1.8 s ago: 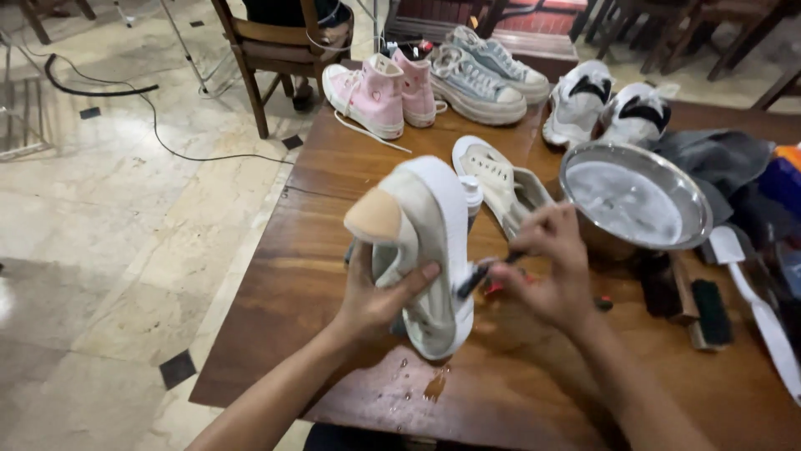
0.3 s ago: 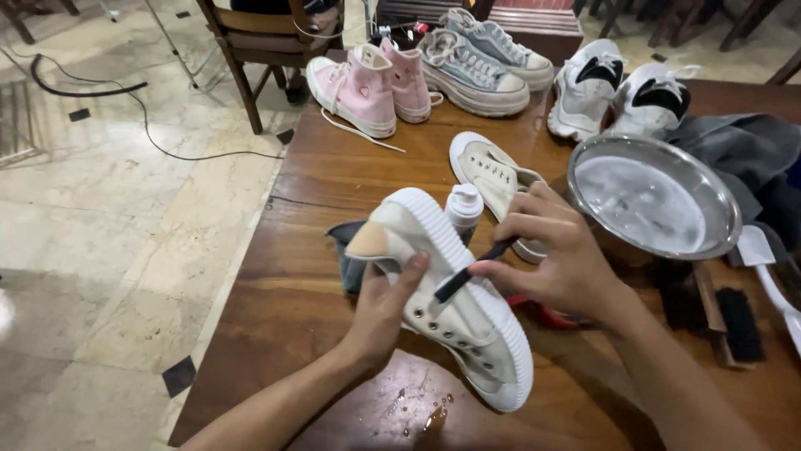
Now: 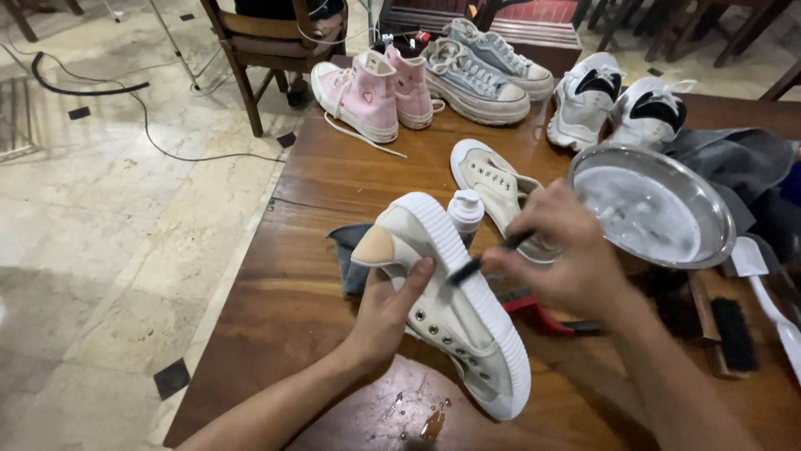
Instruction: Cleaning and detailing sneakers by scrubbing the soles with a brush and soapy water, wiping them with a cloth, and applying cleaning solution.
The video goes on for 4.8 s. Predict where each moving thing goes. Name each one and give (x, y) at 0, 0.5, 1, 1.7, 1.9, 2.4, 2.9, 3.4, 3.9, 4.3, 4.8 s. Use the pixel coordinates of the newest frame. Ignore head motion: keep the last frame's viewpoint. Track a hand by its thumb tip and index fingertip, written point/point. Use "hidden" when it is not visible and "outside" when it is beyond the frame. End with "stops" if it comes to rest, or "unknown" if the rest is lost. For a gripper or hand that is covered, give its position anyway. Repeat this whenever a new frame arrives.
small black toothbrush-style brush: (498, 252) (508, 242) (519, 234) (506, 256) (526, 233) (487, 267) (499, 258) (510, 251) (528, 244) (499, 272) (518, 278)
left hand: (428, 263)/(433, 242) (431, 271)/(436, 248) stops
right hand: (488, 260)/(510, 243) (491, 252)/(515, 236) (497, 252)/(517, 236) (489, 265)/(516, 246) (500, 251)/(526, 233) (471, 277)/(508, 255) (483, 267)/(513, 246) (496, 258)/(519, 244) (507, 256)/(534, 243) (491, 281)/(520, 263) (508, 284)/(526, 268)

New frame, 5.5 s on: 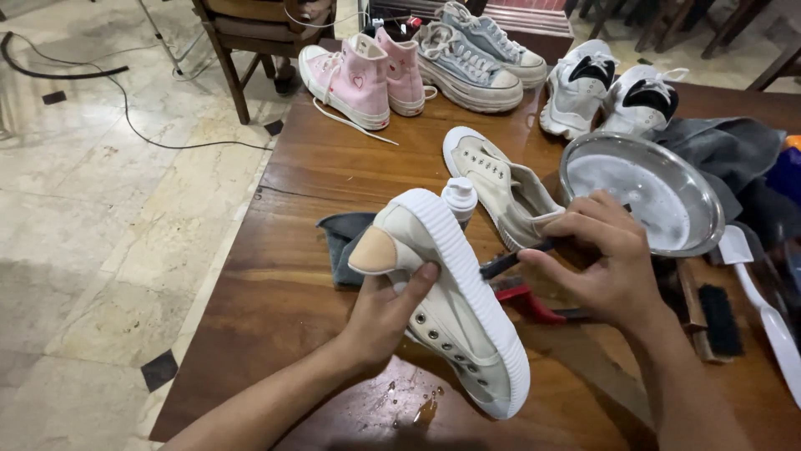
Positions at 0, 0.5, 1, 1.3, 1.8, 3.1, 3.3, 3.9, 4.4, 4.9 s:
cream canvas sneaker: (446, 301) (446, 303) (447, 304) (447, 302) (444, 300) (439, 298) (439, 295) (439, 298) (424, 295) (326, 263)
small black toothbrush-style brush: (533, 251) (535, 260) (530, 267) (536, 264) (541, 268) (550, 318) (542, 325) (559, 318) (545, 274) (532, 325)
small dark gray cloth: (339, 246) (339, 246) (339, 246) (339, 246) (339, 246) (339, 246) (339, 246) (339, 246) (339, 246) (404, 271)
left hand: (429, 270)/(431, 244) (435, 277)/(437, 246) (434, 274)/(439, 243) (435, 274)/(439, 243) (431, 271)/(435, 242) (426, 265)/(429, 244) (425, 265)/(426, 244) (424, 267)/(430, 246) (406, 258)/(400, 234) (293, 182)/(346, 147)
right hand: (515, 267)/(535, 254) (520, 276)/(540, 263) (513, 286)/(536, 269) (517, 283)/(537, 264) (520, 292)/(537, 276) (526, 336)/(547, 315) (518, 344)/(541, 320) (531, 336)/(550, 316) (541, 271)/(555, 271) (433, 294)/(435, 259)

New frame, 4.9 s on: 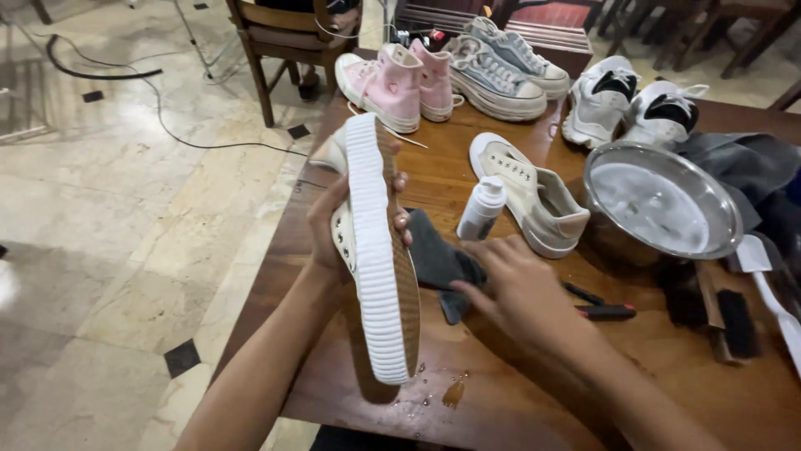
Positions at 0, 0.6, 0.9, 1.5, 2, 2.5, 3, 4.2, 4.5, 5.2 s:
cream canvas sneaker: (373, 248) (405, 230) (410, 229) (427, 235) (431, 245) (426, 247) (418, 253) (413, 218) (410, 215) (395, 211)
small dark gray cloth: (441, 261) (464, 248) (439, 241) (506, 237) (491, 226) (479, 223) (475, 269) (434, 212) stops
white foam pump bottle: (482, 209) (482, 209) (482, 209) (482, 209) (482, 209) (482, 209) (482, 209) (502, 266) (515, 261) (504, 240)
left hand: (351, 173)/(396, 146) (388, 189)/(389, 165) (409, 204)/(406, 173) (420, 212)/(413, 176) (430, 231)/(428, 193) (422, 233)/(413, 195) (405, 191)/(423, 170) (392, 181)/(381, 167) (380, 178)/(377, 165) (347, 165)/(373, 154)
right hand: (464, 287)/(467, 254) (455, 263)/(479, 246) (429, 243)/(443, 224) (515, 178)/(522, 178) (480, 170)/(492, 171) (458, 178)/(468, 170) (466, 237)/(455, 225) (484, 286)/(481, 227) (494, 275)/(498, 219) (481, 234)/(512, 201)

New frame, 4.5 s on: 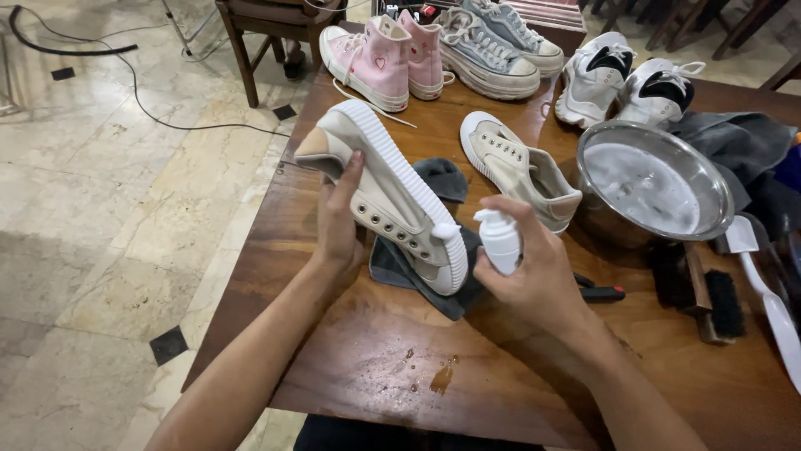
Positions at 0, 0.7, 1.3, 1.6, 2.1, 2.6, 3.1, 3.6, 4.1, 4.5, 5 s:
cream canvas sneaker: (390, 197) (375, 193) (379, 200) (384, 205) (381, 204) (380, 205) (374, 200) (374, 193) (399, 207) stops
small black toothbrush-style brush: (581, 279) (581, 279) (581, 279) (581, 279) (581, 279) (581, 279) (581, 279) (581, 279) (581, 279) (546, 262) (522, 251)
white foam pump bottle: (499, 243) (489, 222) (480, 256) (480, 256) (478, 250) (502, 241) (478, 261) (518, 216) (490, 201) stops
left hand: (357, 158)/(354, 143) (321, 143)/(350, 132) (339, 149)/(348, 147) (344, 154)/(349, 151) (343, 153)/(352, 149) (342, 150)/(351, 148) (331, 145)/(350, 142) (331, 136)/(347, 137) (383, 164)/(376, 153) stops
right hand: (478, 259)/(482, 200) (465, 216)/(497, 181) (469, 265)/(464, 223) (466, 272)/(459, 216) (479, 267)/(467, 216) (476, 252)/(494, 191) (462, 270)/(457, 230) (496, 210)/(538, 167) (465, 195)/(505, 151) (454, 198)/(482, 160) (530, 263)/(530, 251)

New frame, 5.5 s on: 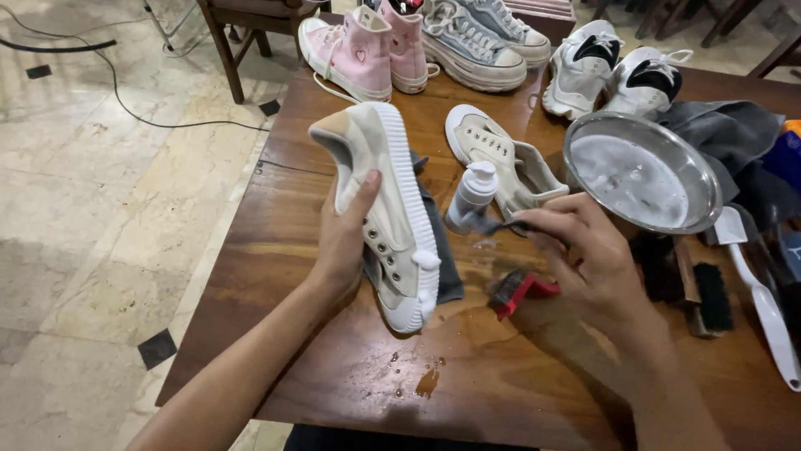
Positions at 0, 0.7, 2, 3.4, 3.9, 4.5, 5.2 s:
cream canvas sneaker: (388, 215) (398, 226) (397, 226) (406, 225) (403, 226) (404, 226) (397, 223)
small black toothbrush-style brush: (519, 225) (482, 278) (459, 303) (456, 303) (441, 299) (452, 315) (486, 277)
left hand: (375, 176)/(374, 157) (390, 184)/(393, 171) (384, 183)/(388, 173) (397, 187)/(404, 167) (391, 181)/(392, 163) (386, 179)/(386, 166) (375, 187)/(335, 155)
right hand: (534, 238)/(521, 216) (474, 299)/(469, 274) (441, 318)/(454, 294) (433, 322)/(449, 299) (434, 306)/(452, 287) (425, 325)/(445, 310) (452, 293)/(471, 285)

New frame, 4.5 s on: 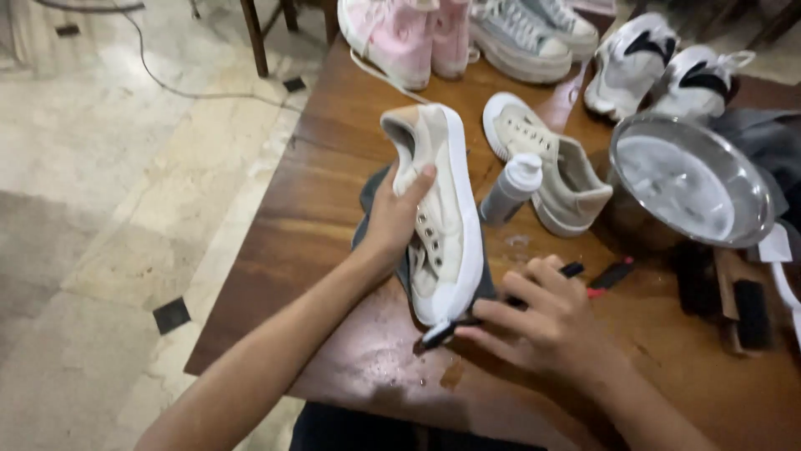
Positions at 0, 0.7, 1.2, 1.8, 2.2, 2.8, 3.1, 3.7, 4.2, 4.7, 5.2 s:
cream canvas sneaker: (441, 214) (435, 210) (440, 209) (438, 209) (438, 209) (441, 207) (436, 209) (444, 230) (444, 241) (431, 227) (429, 224)
small black toothbrush-style brush: (498, 308) (538, 273) (544, 268) (522, 292) (543, 271) (552, 265) (533, 282) (506, 303) (527, 300) (528, 264) (518, 303)
left hand: (429, 165)/(427, 151) (418, 172)/(378, 136) (422, 170)/(382, 137) (423, 171)/(380, 139) (424, 172)/(376, 138) (426, 175)/(379, 140) (424, 171)/(393, 134) (441, 179)/(443, 162) (452, 184)/(439, 160) (420, 175)/(421, 163) (410, 171)/(406, 157)
right hand: (462, 315)/(483, 302) (491, 286)/(511, 279) (500, 282)/(525, 273) (489, 297)/(507, 284) (493, 293)/(512, 281) (503, 285)/(522, 273) (499, 292)/(519, 277) (486, 302)/(505, 291) (484, 294)/(501, 283) (490, 287)/(508, 280) (466, 324)/(497, 316)

